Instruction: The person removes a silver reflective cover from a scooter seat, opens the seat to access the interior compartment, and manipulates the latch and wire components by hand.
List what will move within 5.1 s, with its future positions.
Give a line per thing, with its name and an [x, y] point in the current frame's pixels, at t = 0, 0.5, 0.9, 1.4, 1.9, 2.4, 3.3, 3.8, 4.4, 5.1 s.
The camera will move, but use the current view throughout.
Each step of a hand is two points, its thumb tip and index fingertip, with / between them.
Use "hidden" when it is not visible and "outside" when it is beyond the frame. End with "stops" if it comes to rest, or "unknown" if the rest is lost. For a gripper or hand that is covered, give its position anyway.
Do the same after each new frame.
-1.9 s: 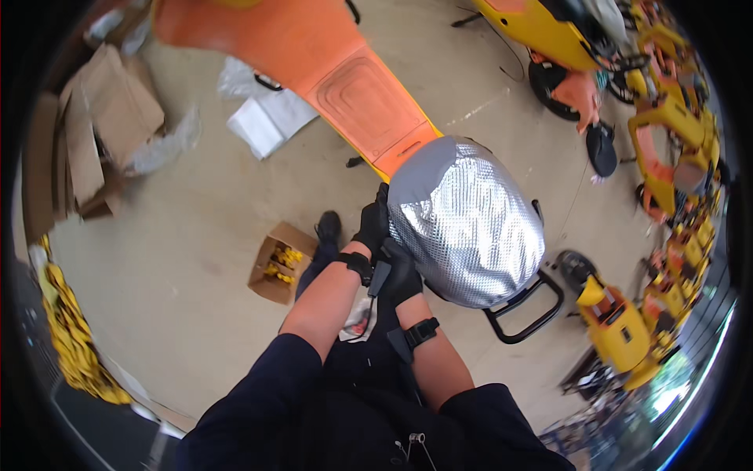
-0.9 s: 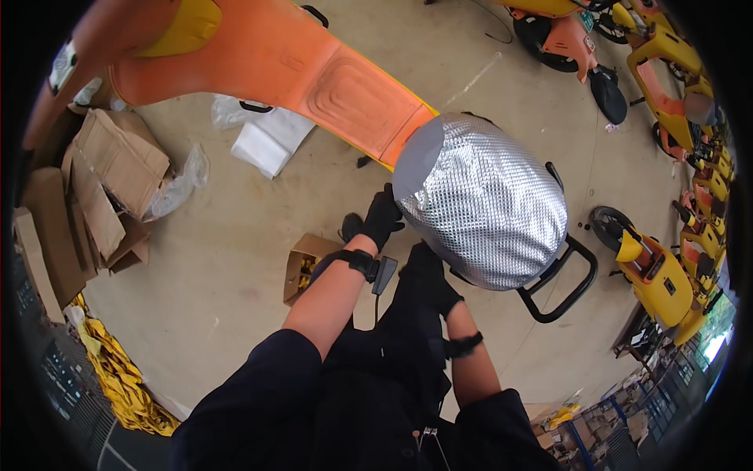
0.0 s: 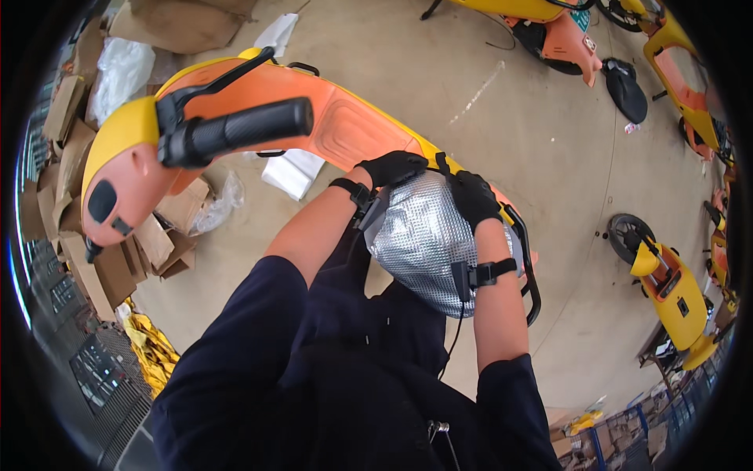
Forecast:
left hand: [418, 169]/[423, 167] [436, 181]/[436, 182] [438, 169]/[443, 173] [448, 181]/[449, 179] [442, 178]/[441, 178] [442, 185]/[441, 186] [445, 179]/[438, 183] [444, 175]/[438, 176] [389, 213]/[394, 199] [410, 233]/[404, 223]
right hand: [447, 178]/[454, 172] [448, 183]/[452, 182] [450, 184]/[450, 184] [456, 178]/[458, 180] [450, 172]/[452, 174] [450, 166]/[453, 169] [448, 177]/[448, 174] [449, 168]/[453, 169] [409, 197]/[412, 175] [467, 231]/[484, 187]

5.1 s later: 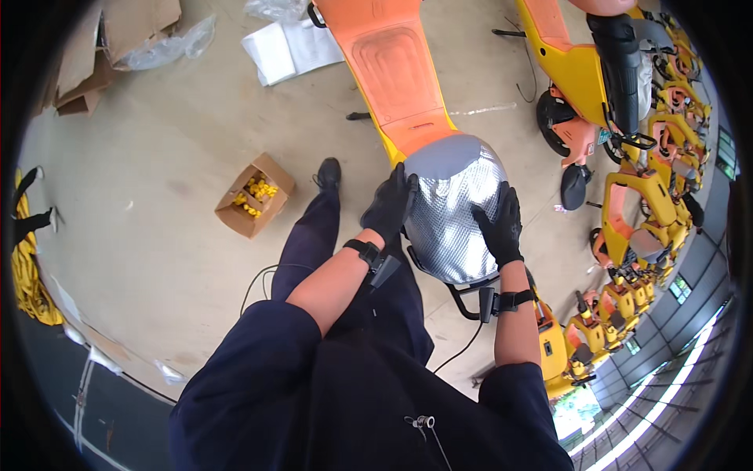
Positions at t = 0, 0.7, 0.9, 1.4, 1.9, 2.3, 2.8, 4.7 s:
scooter seat with silver and grey cover: [455, 208] [462, 209] [461, 211] [490, 152] [487, 164] [472, 218] [453, 211] [453, 211]
left hand: [412, 181]/[400, 169] [416, 192]/[402, 180] [417, 190]/[403, 179] [401, 153]/[425, 165] [399, 158]/[426, 166] [410, 196]/[414, 194] [412, 179]/[397, 160] [459, 137]/[453, 135]
right hand: [474, 209]/[507, 185] [530, 227]/[510, 229] [539, 229]/[518, 228] [581, 207]/[584, 182] [617, 205]/[604, 171] [556, 253]/[537, 244] [492, 180]/[507, 160] [380, 271]/[378, 266]

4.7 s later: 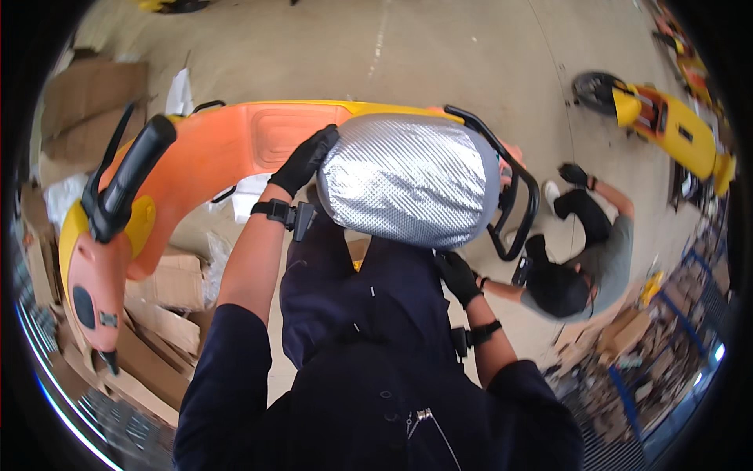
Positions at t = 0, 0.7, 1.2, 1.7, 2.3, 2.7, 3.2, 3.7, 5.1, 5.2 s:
scooter seat with silver and grey cover: [407, 179] [407, 179] [407, 179] [407, 179] [407, 179] [407, 179] [402, 178] [368, 206] [275, 233] [272, 231]
left hand: [331, 138]/[338, 131] [329, 129]/[340, 133] [328, 117]/[333, 127] [319, 165]/[333, 166] [331, 174]/[334, 165] [330, 181]/[344, 188] [325, 164]/[321, 142] [270, 158]/[278, 130] [238, 228]/[223, 167] [237, 227]/[222, 167]
right hand: [435, 259]/[438, 251] [363, 244]/[372, 234] [393, 233]/[382, 242] [467, 230]/[460, 250] [364, 231]/[368, 241] [484, 241]/[475, 230] [481, 233]/[473, 216] [381, 297]/[406, 279] [319, 143]/[325, 133] [319, 143]/[326, 133]

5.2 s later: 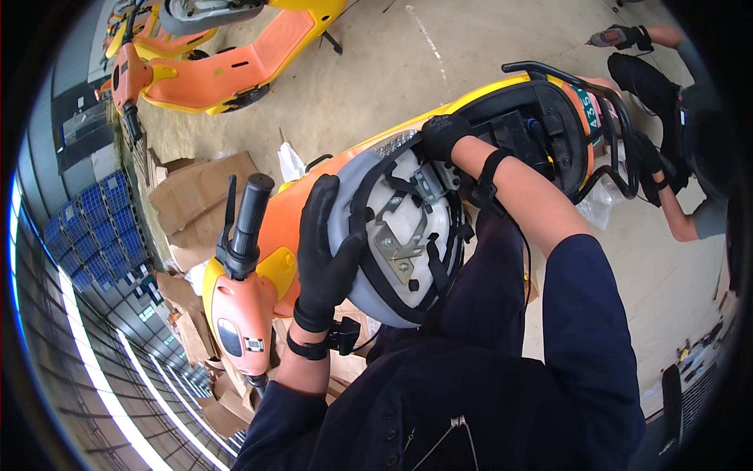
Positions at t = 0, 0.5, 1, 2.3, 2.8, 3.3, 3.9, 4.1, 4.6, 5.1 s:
scooter seat with silver and grey cover: [391, 231] [375, 220] [392, 218] [401, 221] [434, 235] [401, 228] [393, 227] [393, 227] [390, 238] [407, 226]
left hand: [357, 234]/[330, 188] [359, 236]/[336, 190] [359, 239]/[335, 194] [349, 236]/[317, 186] [428, 243]/[406, 237] [442, 219]/[437, 207] [481, 210]/[475, 213] [489, 212]/[489, 207] [476, 220]/[467, 209] [477, 210]/[472, 201]
right hand: [427, 149]/[431, 138] [424, 184]/[427, 179] [426, 156]/[431, 130] [434, 192]/[438, 194] [453, 261]/[449, 262] [465, 239]/[462, 234] [477, 224]/[470, 213] [486, 212]/[483, 211] [503, 187]/[493, 187] [459, 185]/[444, 170]

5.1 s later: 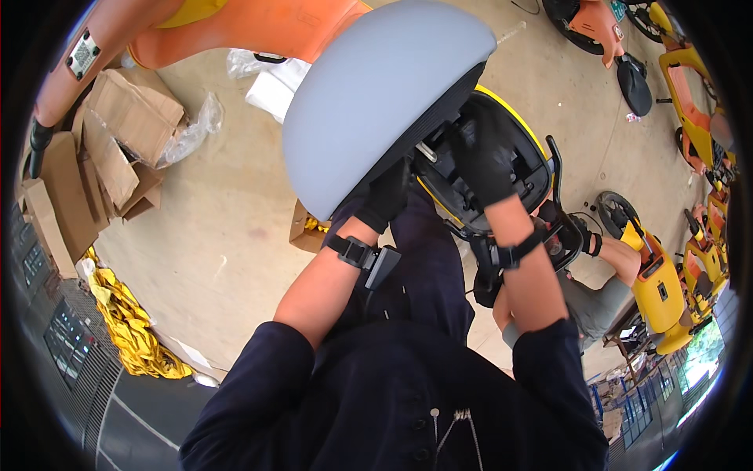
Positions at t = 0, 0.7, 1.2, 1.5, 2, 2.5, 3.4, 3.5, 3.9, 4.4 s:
left hand: [411, 158]/[413, 147] [409, 161]/[409, 173] [415, 164]/[415, 147] [374, 209]/[386, 185] [430, 164]/[447, 165] [412, 149]/[419, 171] [421, 166]/[422, 180] [418, 164]/[420, 180] [403, 153]/[416, 165] [397, 198]/[403, 185]
right hand: [448, 136]/[456, 114] [417, 158]/[407, 152] [444, 134]/[438, 131] [463, 117]/[461, 91] [451, 174]/[442, 160] [431, 160]/[427, 150] [419, 173]/[415, 166] [419, 169]/[414, 162] [430, 161]/[418, 159] [480, 139]/[480, 125]

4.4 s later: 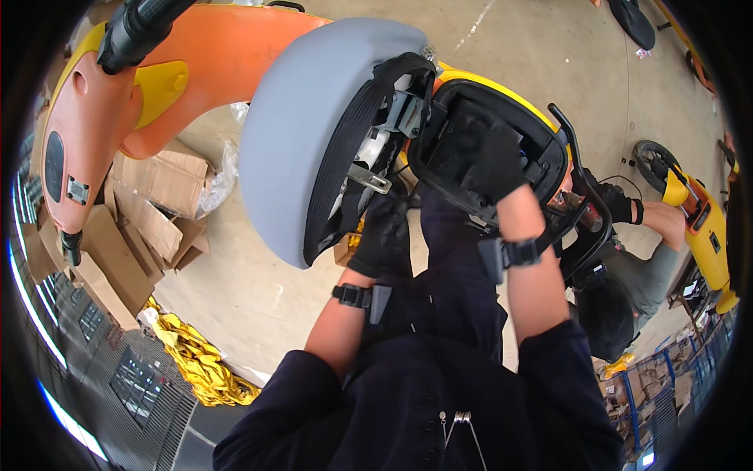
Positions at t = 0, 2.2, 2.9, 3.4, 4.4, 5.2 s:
left hand: [401, 214]/[406, 199] [407, 193]/[422, 225] [379, 188]/[380, 182] [375, 202]/[380, 203] [380, 189]/[381, 191] [346, 251]/[355, 224]
right hand: [467, 130]/[464, 115] [370, 221]/[359, 207] [387, 225]/[371, 225] [448, 198]/[437, 204] [425, 152]/[417, 131] [468, 119]/[461, 106]

